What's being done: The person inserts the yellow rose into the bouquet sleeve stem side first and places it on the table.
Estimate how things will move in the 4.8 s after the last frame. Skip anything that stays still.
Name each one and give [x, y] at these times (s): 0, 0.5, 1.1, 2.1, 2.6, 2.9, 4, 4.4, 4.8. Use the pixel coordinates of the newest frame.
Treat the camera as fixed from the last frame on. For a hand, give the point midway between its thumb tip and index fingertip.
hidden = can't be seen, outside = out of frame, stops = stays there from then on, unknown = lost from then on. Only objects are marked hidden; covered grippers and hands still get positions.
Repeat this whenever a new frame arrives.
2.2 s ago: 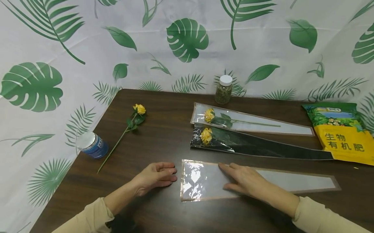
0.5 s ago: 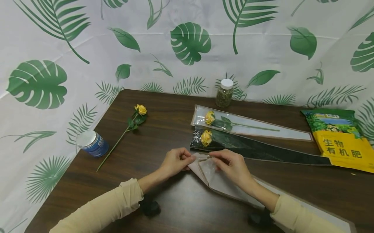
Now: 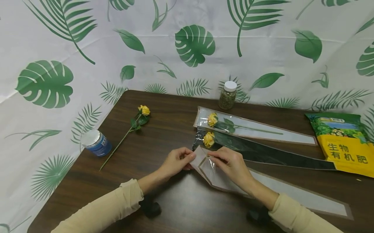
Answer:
yellow rose with green stem: [131, 128] [131, 128] [132, 128] [164, 118] [165, 117] [174, 131] [196, 149] [200, 150] [201, 151]
left hand: [196, 156] [137, 122] [133, 127] [165, 115] [166, 112] [175, 124] [196, 144] [192, 141] [192, 140]
right hand: [211, 157] [212, 156] [213, 157] [213, 155] [212, 154] [213, 152] [212, 148] stops

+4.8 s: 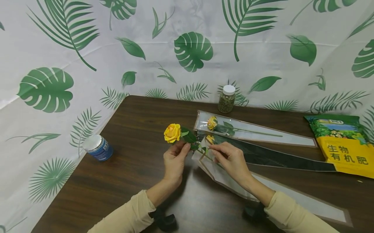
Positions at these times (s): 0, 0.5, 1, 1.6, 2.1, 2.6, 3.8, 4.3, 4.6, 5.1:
yellow rose with green stem: [198, 149] [203, 150] [204, 148] [206, 150] [209, 155] [214, 155] [225, 165] [227, 168] [227, 175] [228, 182]
white bouquet sleeve with clear front: [263, 183] [262, 184] [262, 184] [262, 183] [262, 176] [263, 174] [261, 170] [261, 171] [256, 178] [256, 184]
left hand: [191, 142] [195, 143] [192, 138] [195, 141] [197, 143] [193, 141] [205, 155] [205, 162] [200, 171] [199, 179]
right hand: [212, 150] [213, 149] [214, 148] [214, 145] [214, 143] [216, 142] [211, 148] [219, 150] [244, 171] [249, 181]

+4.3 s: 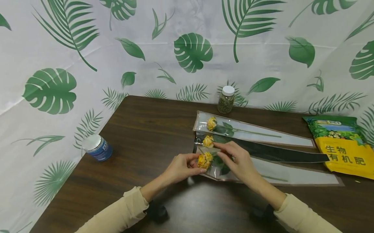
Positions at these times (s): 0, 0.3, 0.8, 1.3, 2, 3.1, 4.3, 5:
yellow rose with green stem: [227, 168] [227, 175] [227, 182] [227, 185] [229, 188] [229, 186] [231, 186] [232, 184]
white bouquet sleeve with clear front: [260, 171] [255, 178] [255, 184] [254, 184] [254, 186] [256, 185] stops
left hand: [204, 162] [200, 171] [198, 179] [199, 183] [200, 187] [200, 184] [201, 182] [202, 180]
right hand: [219, 151] [243, 172] [248, 181] stops

